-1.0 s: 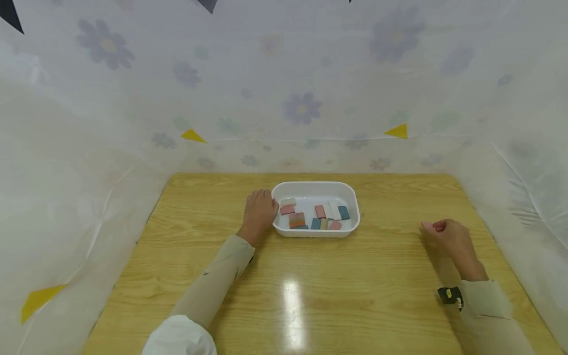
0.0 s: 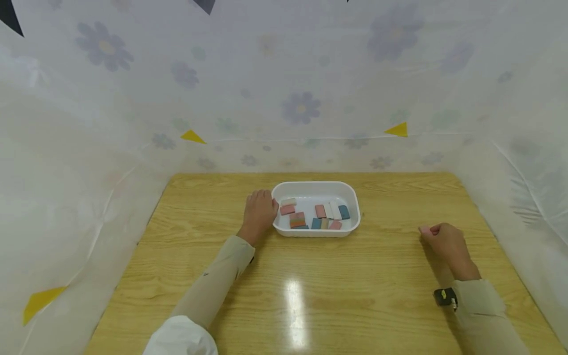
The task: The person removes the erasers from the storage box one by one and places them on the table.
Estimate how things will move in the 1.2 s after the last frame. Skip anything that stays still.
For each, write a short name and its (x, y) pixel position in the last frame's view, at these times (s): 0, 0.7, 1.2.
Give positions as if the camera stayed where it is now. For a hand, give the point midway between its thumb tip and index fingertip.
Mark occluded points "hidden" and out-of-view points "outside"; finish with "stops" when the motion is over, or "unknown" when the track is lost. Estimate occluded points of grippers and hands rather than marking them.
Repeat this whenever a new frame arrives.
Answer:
right hand: (429, 232) (400, 214) (359, 210)

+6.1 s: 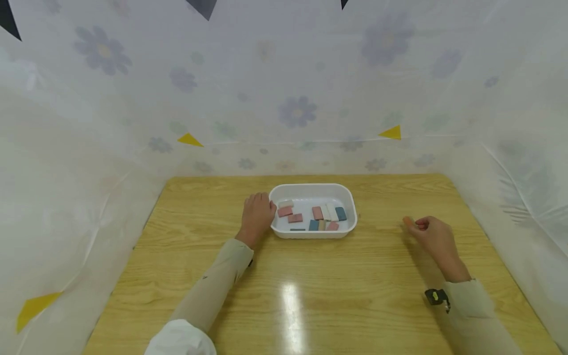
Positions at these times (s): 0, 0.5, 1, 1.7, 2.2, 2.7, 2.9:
right hand: (413, 224) (418, 235) (416, 234) (415, 234) (412, 235) (372, 213) (355, 213)

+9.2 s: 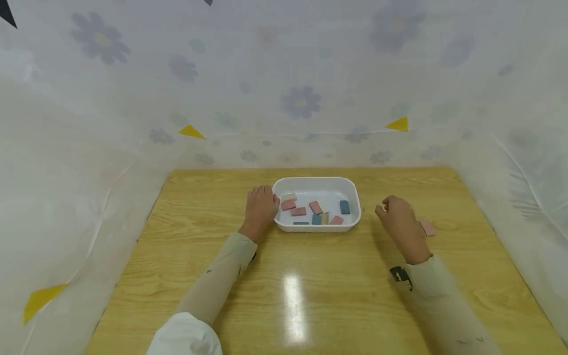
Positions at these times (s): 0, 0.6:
right hand: (383, 206) (346, 201)

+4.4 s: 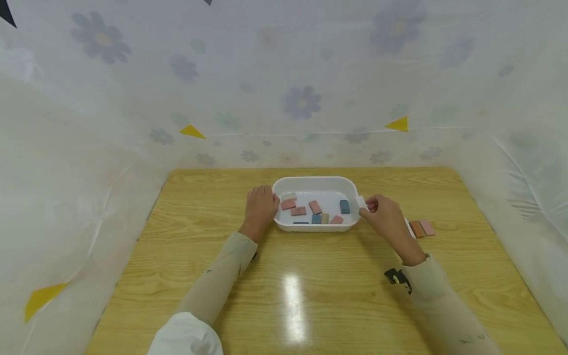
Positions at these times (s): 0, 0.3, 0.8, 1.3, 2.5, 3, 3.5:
short white eraser: (362, 203) (380, 206) (396, 220) (396, 225) hidden (397, 228) (397, 228)
right hand: (367, 207) (385, 211) (400, 225) (402, 229) (392, 215) (358, 201) (338, 204)

